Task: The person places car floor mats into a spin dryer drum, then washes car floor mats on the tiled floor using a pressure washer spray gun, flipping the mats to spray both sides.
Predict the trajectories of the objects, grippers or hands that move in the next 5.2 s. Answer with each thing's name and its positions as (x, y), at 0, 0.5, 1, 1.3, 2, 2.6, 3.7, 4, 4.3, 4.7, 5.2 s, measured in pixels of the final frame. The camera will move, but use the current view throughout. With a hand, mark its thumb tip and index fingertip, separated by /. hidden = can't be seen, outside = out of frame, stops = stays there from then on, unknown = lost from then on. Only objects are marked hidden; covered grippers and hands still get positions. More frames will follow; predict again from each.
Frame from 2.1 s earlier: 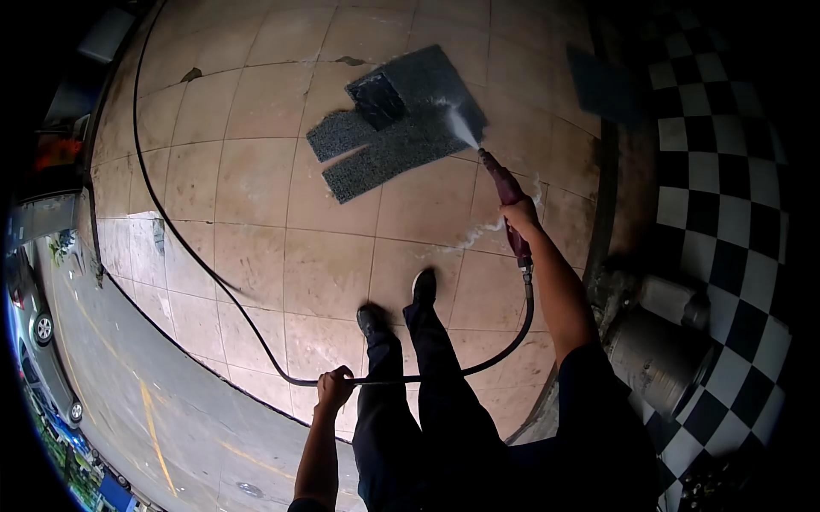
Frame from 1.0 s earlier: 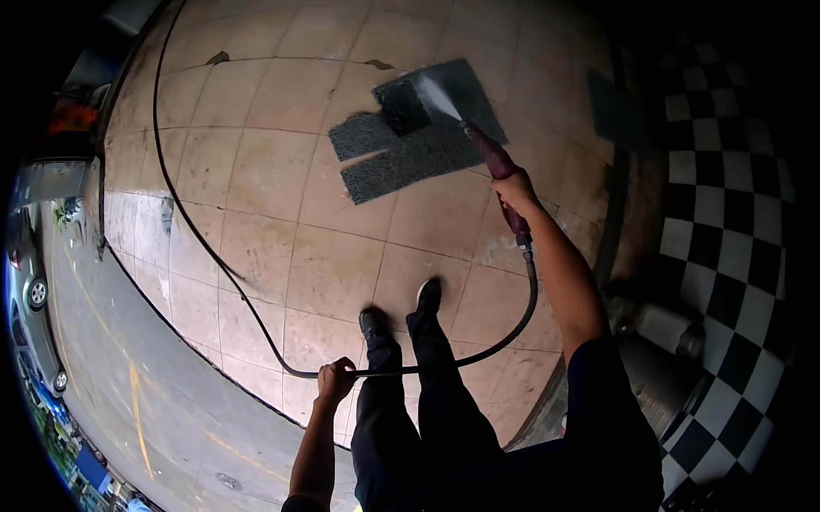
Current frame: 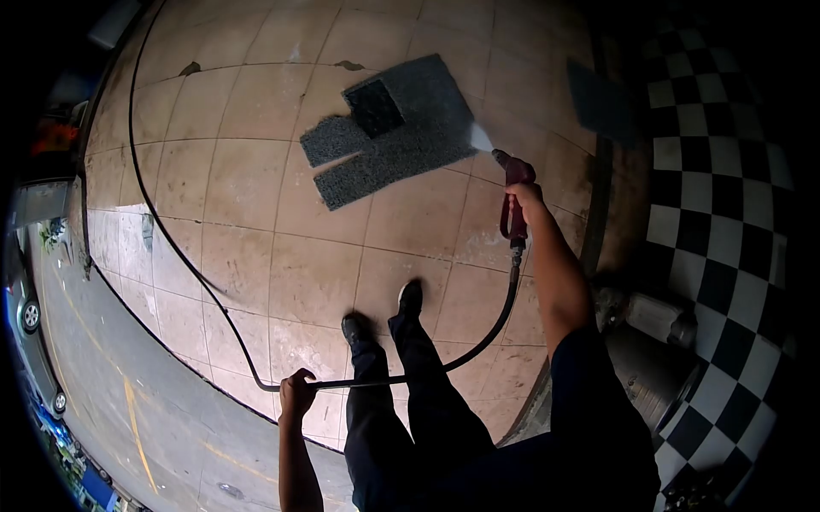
maroon pressure washer spray gun: (518, 177) (469, 132) (405, 180) (400, 208) (463, 255) (490, 259) (516, 150) (450, 124) (554, 84) (577, 168) (555, 192)
black pressure hose: (263, 387) (267, 385) (263, 394) (257, 400) (265, 396) (286, 382) (306, 335) (329, 311) (338, 334) (473, 176) (478, 176)
left hand: (315, 385)/(311, 379) (323, 383)/(317, 379) (324, 393)/(319, 389) (320, 404)/(315, 399) (334, 412)/(329, 406) (357, 402)/(352, 394) (401, 341)/(375, 337) (416, 303)/(404, 316) (391, 331)/(390, 319) (473, 179)/(465, 175) (465, 159)/(456, 148)
right hand: (505, 187)/(510, 193) (461, 151)/(468, 155) (403, 201)/(410, 190) (399, 231)/(401, 215) (462, 270)/(464, 263) (487, 272)/(488, 254) (513, 168)/(511, 156) (474, 139)/(456, 122) (548, 95)/(552, 101) (576, 178)/(574, 180) (557, 200)/(554, 201)

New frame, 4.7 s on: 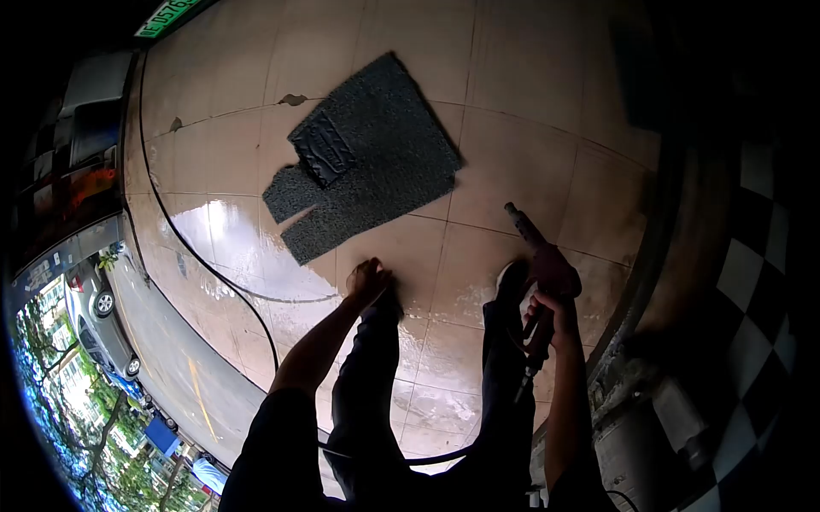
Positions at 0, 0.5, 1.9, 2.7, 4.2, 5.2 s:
maroon pressure washer spray gun: (551, 269) (536, 276) (483, 233) (458, 189) (312, 185) (433, 265)
black pressure hose: (274, 358) (333, 317) (241, 416) (230, 430) (220, 387) (265, 206)
notched gray car mat with heel pad: (365, 156) (374, 157) (206, 139) (137, 20) (222, 49) (401, 88)
left hand: (389, 272)/(379, 267) (438, 199)/(426, 185) (87, 161)/(95, 163) unknown
right hand: (538, 293)/(537, 294) (530, 296)/(528, 294) (465, 264)/(472, 268) (424, 242)/(436, 247) (294, 235)/(308, 235) (416, 281)/(416, 279)

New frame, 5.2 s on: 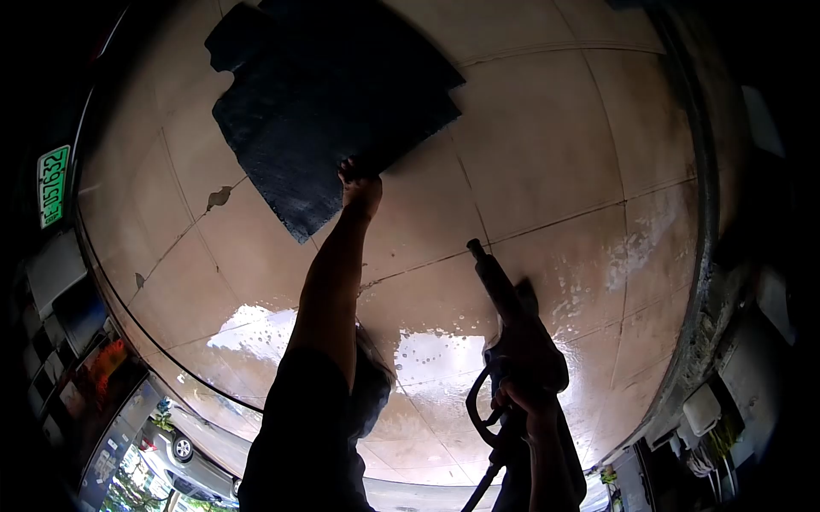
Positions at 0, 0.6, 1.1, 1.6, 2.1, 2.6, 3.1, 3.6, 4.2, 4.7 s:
maroon pressure washer spray gun: (523, 348) (529, 336) (522, 342) (511, 339) (527, 334) (556, 419) hidden hidden hidden hidden
black pressure hose: (237, 401) (228, 421) (225, 425) (232, 433) (230, 437) (158, 479) outside outside outside outside
notched gray car mat with heel pad: (327, 102) (317, 89) (322, 87) (319, 87) (317, 88) (194, 83) (53, 428) hidden hidden hidden
left hand: (371, 178)/(361, 160) (374, 171)/(365, 163) (394, 182)/(384, 164) (388, 184)/(376, 165) (381, 188)/(379, 173) (188, 190)/(199, 195) unknown
right hand: (511, 388)/(508, 380) (510, 382)/(512, 370) (506, 379)/(509, 382) (495, 379)/(500, 372) (508, 377)/(513, 364) (520, 461)/(526, 450) outside unknown

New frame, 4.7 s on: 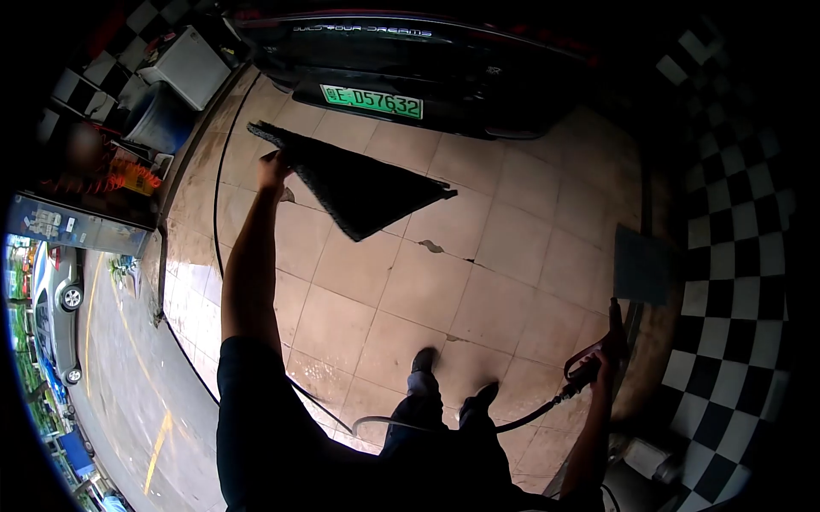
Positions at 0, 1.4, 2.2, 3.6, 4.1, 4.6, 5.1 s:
maroon pressure washer spray gun: (612, 343) (579, 245) (550, 264) (605, 266) (620, 312) (625, 344) (641, 350)
black pressure hose: (354, 429) (545, 317) (560, 294) (482, 343) (400, 398) (423, 393) (469, 375)
notched gray car mat with heel pad: (356, 183) (354, 204) stops
rectangular gray car mat: (642, 265) (642, 265) (629, 270) (573, 251) stops
left hand: (285, 148)/(292, 153) (577, 295)/(572, 298) (569, 300)/(569, 299) (582, 327)/(575, 318) (435, 400)/(423, 421) (454, 397)/(437, 412) (507, 387)/(486, 391)
right hand: (596, 350)/(596, 351) (665, 389)/(668, 390) (613, 297)/(611, 299) (592, 277)/(591, 281) (607, 323)/(607, 327) (618, 361)/(619, 361) (636, 362)/(639, 359)

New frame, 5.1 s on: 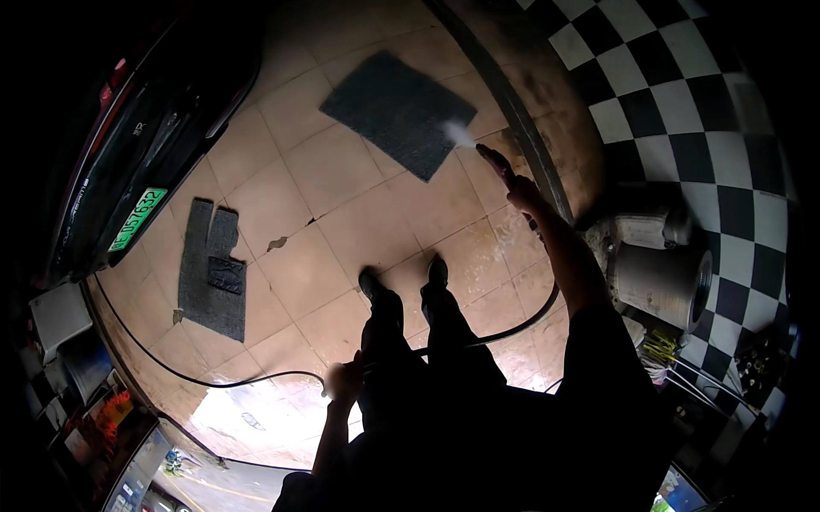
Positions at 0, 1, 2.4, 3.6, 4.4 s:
maroon pressure washer spray gun: (507, 177) (517, 189) (480, 136) (489, 201) (469, 176)
black pressure hose: (319, 380) (381, 368) (349, 337) (353, 363) (347, 370)
left hand: (361, 360)/(355, 370) (419, 367)/(414, 389) (380, 334)/(385, 360) (383, 357)/(383, 383) (378, 371)/(377, 392)
right hand: (512, 196)/(515, 187) (525, 212)/(525, 204) (489, 158)/(490, 151) (503, 227)/(502, 218) (481, 202)/(482, 193)

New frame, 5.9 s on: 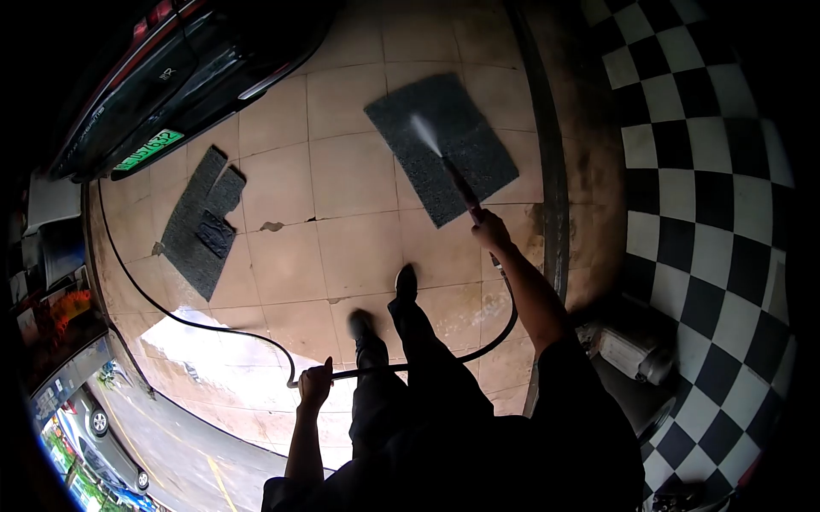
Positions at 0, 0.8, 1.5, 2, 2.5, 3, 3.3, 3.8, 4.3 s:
maroon pressure washer spray gun: (468, 195) (439, 178) (472, 147) (485, 153) (527, 219) (487, 318) (520, 330) (526, 315) (536, 302)
black pressure hose: (292, 370) (294, 372) (298, 362) (299, 363) (279, 370) (267, 405) (268, 411) (289, 416) (323, 425)
left hand: (330, 364)/(328, 380) (332, 365)/(330, 373) (335, 354)/(333, 365) (337, 353)/(336, 374) (309, 376)/(307, 377) (305, 414)/(297, 428) (309, 421)/(300, 432) (326, 428)/(314, 433) (357, 435)/(346, 438)
right hand: (476, 226)/(479, 218) (451, 206)/(455, 195) (476, 176)/(480, 172) (490, 184)/(494, 181) (518, 252)/(523, 246) (481, 350)/(487, 341) (506, 358)/(513, 350) (515, 343)/(521, 335) (526, 330)/(530, 320)

